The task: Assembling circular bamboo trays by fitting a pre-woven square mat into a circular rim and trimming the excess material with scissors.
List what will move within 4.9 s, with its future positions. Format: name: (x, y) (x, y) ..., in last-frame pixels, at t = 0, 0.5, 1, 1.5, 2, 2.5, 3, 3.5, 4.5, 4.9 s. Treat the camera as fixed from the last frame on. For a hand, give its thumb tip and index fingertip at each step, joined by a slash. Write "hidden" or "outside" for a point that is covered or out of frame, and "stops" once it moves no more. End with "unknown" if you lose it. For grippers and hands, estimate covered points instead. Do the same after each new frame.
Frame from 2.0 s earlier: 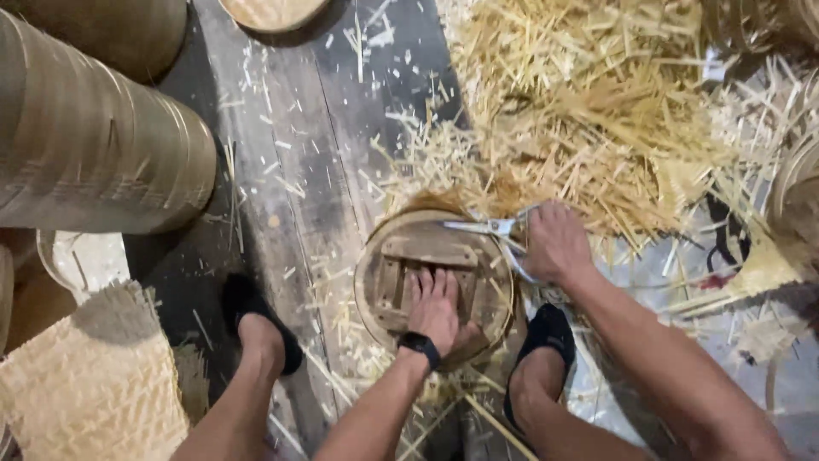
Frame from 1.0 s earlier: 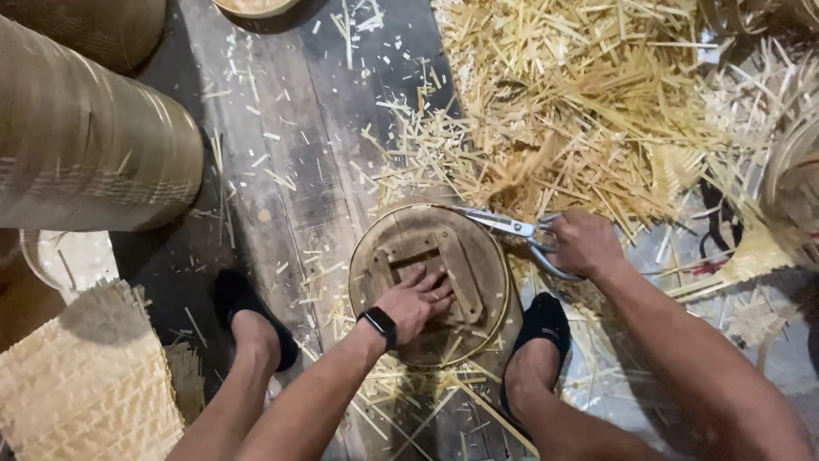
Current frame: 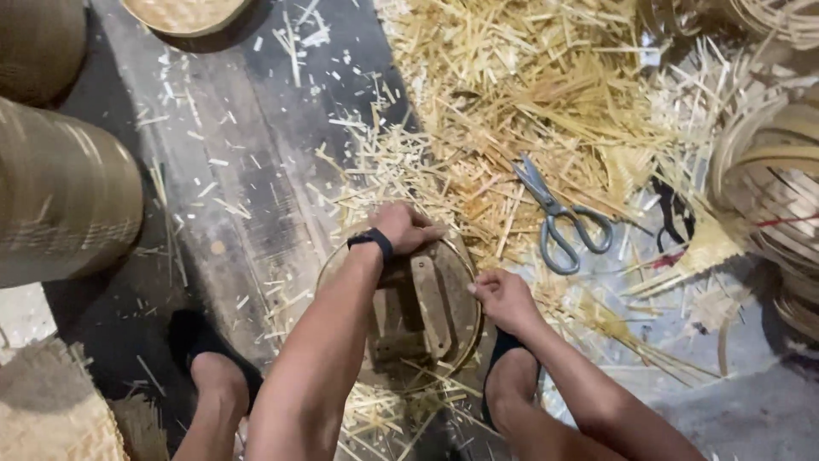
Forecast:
round wooden mold: (404, 305) (393, 302) (397, 278) (386, 282) (400, 285) (446, 284) (391, 288) (318, 293) stops
round woven bamboo tray: (401, 306) (393, 303) (404, 271) (394, 273) (392, 241) (295, 213) (354, 257) (302, 117) outside outside
square woven bamboo mat: (51, 410) (51, 410) (51, 410) (51, 410) (51, 410) (51, 410) (51, 410) (51, 410) (51, 410) outside
left hand: (440, 231)/(430, 227) (353, 232)/(339, 252) (319, 289)/(318, 302) (371, 354)/(367, 353) (382, 335)/(348, 301) (154, 229)/(188, 246) (350, 254)/(330, 247) (197, 272)/(214, 248) (8, 327)/outside (83, 408)/(77, 411)
right hand: (471, 289)/(477, 286) (468, 307)/(476, 305) (477, 290)/(478, 283) (461, 306)/(468, 307) (427, 251)/(396, 238) (482, 268)/(460, 265) (467, 313)/(471, 315) (488, 298)/(490, 298) (504, 282)/(502, 286) (487, 286)/(486, 288)

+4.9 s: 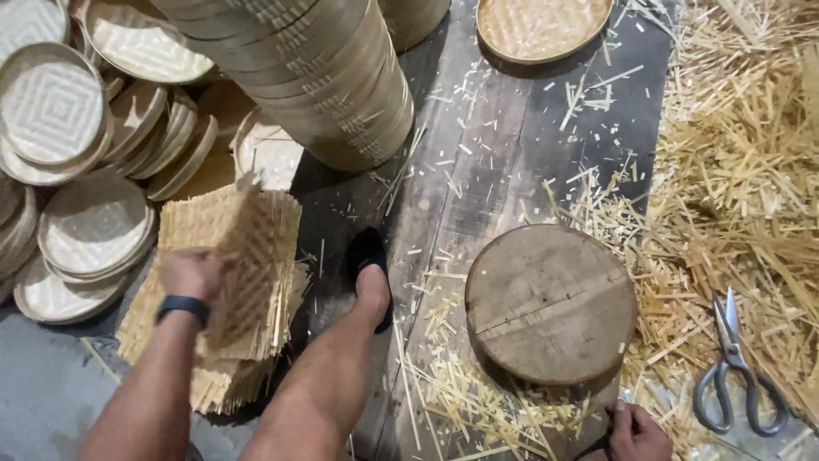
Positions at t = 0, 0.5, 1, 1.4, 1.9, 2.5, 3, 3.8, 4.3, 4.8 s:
square woven bamboo mat: (237, 271) (114, 148) (579, 299) (555, 315) (596, 336) (546, 304) (548, 301) (575, 328) stops
thin bamboo rim hoop: hidden hidden hidden hidden hidden hidden hidden (737, 415) (675, 416) (651, 291)
left hand: (284, 264)/(275, 262) (396, 219)/(388, 216) (483, 273)/(473, 261) (476, 303)/(468, 292) (541, 378)/(549, 372) (476, 289)/(460, 287) (479, 284)/(447, 254) (541, 282)/(544, 324) (548, 289)/(534, 319) (500, 266)/(508, 294)
right hand: (623, 406)/(617, 408) (623, 393)/(621, 394) (633, 359)/(645, 370) (582, 355)/(617, 337) (552, 371)/(561, 342) outside unknown

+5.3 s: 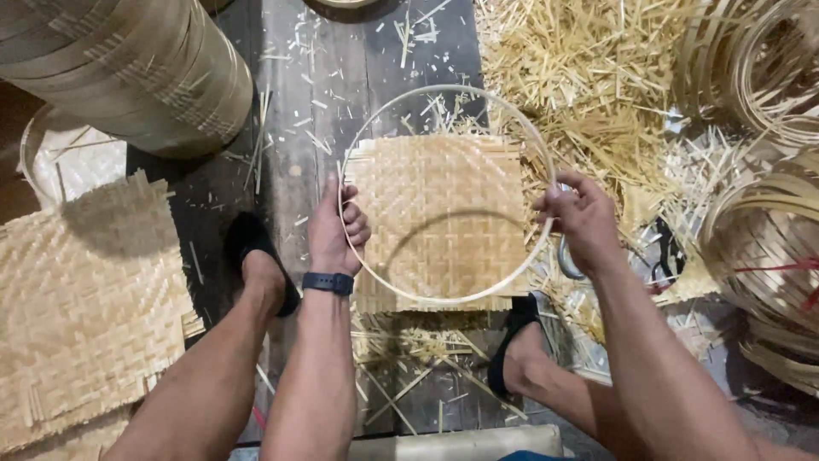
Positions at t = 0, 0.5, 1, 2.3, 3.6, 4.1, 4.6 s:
square woven bamboo mat: (438, 223) (438, 223) (438, 223) (451, 189) (433, 227) (417, 198) (431, 208)
thin bamboo rim hoop: (448, 195) (431, 221) (432, 235) (450, 215) (432, 238) (417, 201) (430, 213)
left hand: (334, 182)/(347, 202) (355, 227)/(349, 228) (359, 238)/(354, 238) (444, 145)/(440, 143) (390, 173)/(381, 194) (303, 180)/(306, 194) (338, 193)/(356, 194)
right hand: (550, 189)/(542, 187) (505, 217)/(510, 210) (505, 218)/(511, 215) (423, 286)/(425, 239) (486, 173)/(486, 192) (580, 169)/(588, 188) (524, 198)/(498, 204)

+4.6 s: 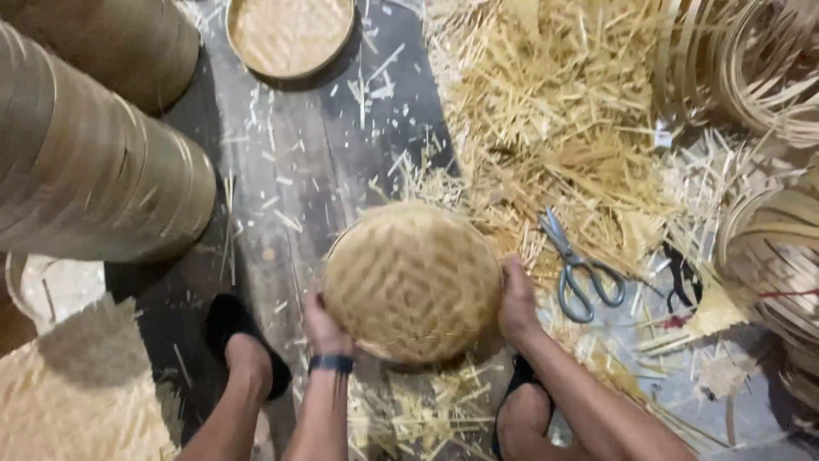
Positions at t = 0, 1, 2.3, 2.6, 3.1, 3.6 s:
metal scissors: (571, 261) (581, 311) (525, 278) (518, 282) (521, 276) (489, 278)
round wooden mold: hidden (431, 301) (430, 320) (436, 323) (431, 323) (430, 337)
square woven bamboo mat: (412, 282) (435, 301) (428, 319) (434, 323) (429, 323) (428, 337)
thin bamboo rim hoop: (412, 287) (432, 304) (429, 321) (435, 324) (432, 324) (430, 338)
left hand: (310, 280)/(333, 273) (474, 320)/(451, 270) (484, 343)/(455, 309) (477, 350)/(442, 303) (443, 360)/(448, 315) (426, 371)/(448, 333)
right hand: (516, 258)/(490, 264) (569, 336)/(585, 322) (528, 297)/(541, 276) (529, 300)/(542, 276) (529, 293)/(543, 275) (508, 293)/(524, 273)

